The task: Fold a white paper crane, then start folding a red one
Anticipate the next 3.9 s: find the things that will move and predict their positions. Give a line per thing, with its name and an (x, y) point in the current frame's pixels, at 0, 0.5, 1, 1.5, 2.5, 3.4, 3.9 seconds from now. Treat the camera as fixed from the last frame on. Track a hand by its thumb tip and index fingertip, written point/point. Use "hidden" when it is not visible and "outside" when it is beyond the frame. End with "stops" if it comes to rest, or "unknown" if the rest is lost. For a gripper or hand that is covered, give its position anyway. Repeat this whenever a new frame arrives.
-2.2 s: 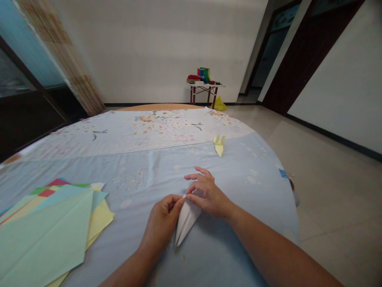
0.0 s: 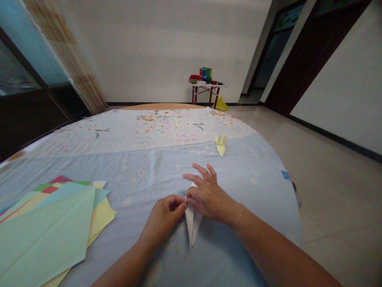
left hand: (189, 203)/(188, 208) (188, 204)/(190, 209) (188, 203)/(186, 212) (185, 204)/(184, 214) (181, 204)/(180, 195) (190, 223)/(194, 207) (188, 223)/(195, 206)
right hand: (189, 200)/(189, 200) (189, 204)/(190, 203) (187, 206)/(191, 205) (189, 208)/(190, 208) (192, 190)/(190, 187) (192, 186)/(192, 182) (191, 185)/(189, 178)

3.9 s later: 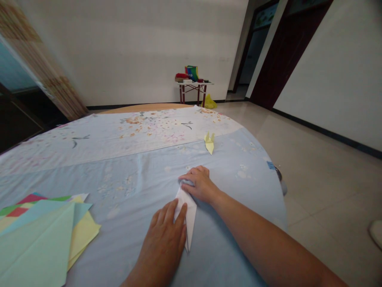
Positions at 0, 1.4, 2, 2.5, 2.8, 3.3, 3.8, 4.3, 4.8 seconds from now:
left hand: (180, 226)/(187, 207) (183, 226)/(189, 209) (182, 227)/(189, 211) (181, 228)/(188, 211) (180, 229)/(188, 212) (179, 228)/(187, 212) (178, 228)/(187, 212) (179, 227)/(186, 210) (178, 227)/(178, 215)
right hand: (182, 187)/(179, 179) (185, 181)/(183, 180) (178, 189)/(182, 179) (179, 187)/(183, 179) (175, 195)/(181, 178) (176, 191)/(182, 178) (178, 186)/(182, 179) (177, 188)/(185, 182) (178, 194)/(185, 185)

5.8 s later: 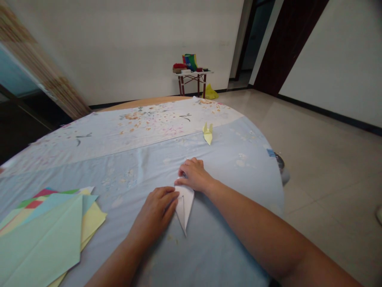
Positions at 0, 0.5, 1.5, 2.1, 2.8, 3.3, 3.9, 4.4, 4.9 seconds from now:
left hand: (176, 203)/(180, 195) (174, 203)/(183, 198) (183, 213)/(182, 192) (183, 227)/(182, 191) (173, 193)/(181, 188) (177, 195)/(180, 188) (178, 208)/(184, 199) (179, 209)/(184, 198) (176, 214)/(187, 204)
right hand: (173, 183)/(181, 177) (180, 201)/(181, 197) (188, 212)/(177, 208) (194, 225)/(181, 223) (195, 225)/(181, 224) (196, 227)/(180, 226) (196, 227)/(180, 225) (192, 203)/(179, 197) (187, 189)/(180, 184)

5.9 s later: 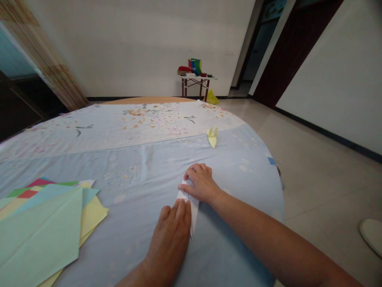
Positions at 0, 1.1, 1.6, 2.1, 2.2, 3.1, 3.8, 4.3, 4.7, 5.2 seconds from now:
white folded origami paper: (190, 199) (188, 198) (189, 196) (189, 196) (189, 197) (183, 200) (181, 200) (182, 201) (180, 198) (181, 195)
left hand: (179, 221)/(190, 206) (182, 209)/(185, 195) (184, 210)/(187, 197) (186, 209)/(188, 198) (185, 209)/(188, 199) (177, 199)/(175, 193) (180, 192)/(178, 192) (181, 191)/(180, 196) stops
right hand: (179, 188)/(186, 180) (184, 183)/(185, 177) (189, 173)/(188, 169) (189, 175)/(186, 171) (192, 174)/(188, 172) (185, 193)/(185, 184) (185, 192)/(184, 190) (186, 190)/(186, 190) stops

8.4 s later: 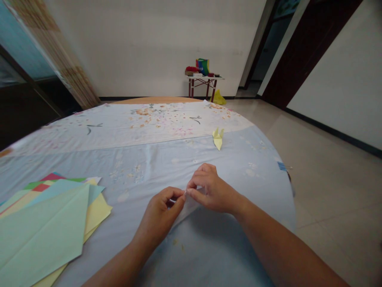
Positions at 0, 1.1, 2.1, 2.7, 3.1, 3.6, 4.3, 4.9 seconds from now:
white folded origami paper: (188, 205) (187, 210) (187, 210) (188, 190) (187, 191) (189, 191) (186, 190) (185, 190)
left hand: (186, 197)/(189, 198) (187, 195)/(190, 198) (185, 195)/(187, 200) (188, 209)/(191, 190) (194, 218)/(193, 192) (193, 219)/(194, 193) (188, 204)/(190, 205) (185, 198)/(184, 202)
right hand: (189, 194)/(191, 196) (191, 193)/(195, 193) (192, 196)/(188, 188) (191, 181)/(191, 180) (199, 179)/(198, 168) (205, 178)/(201, 172) (194, 200)/(192, 199) (192, 195)/(195, 195)

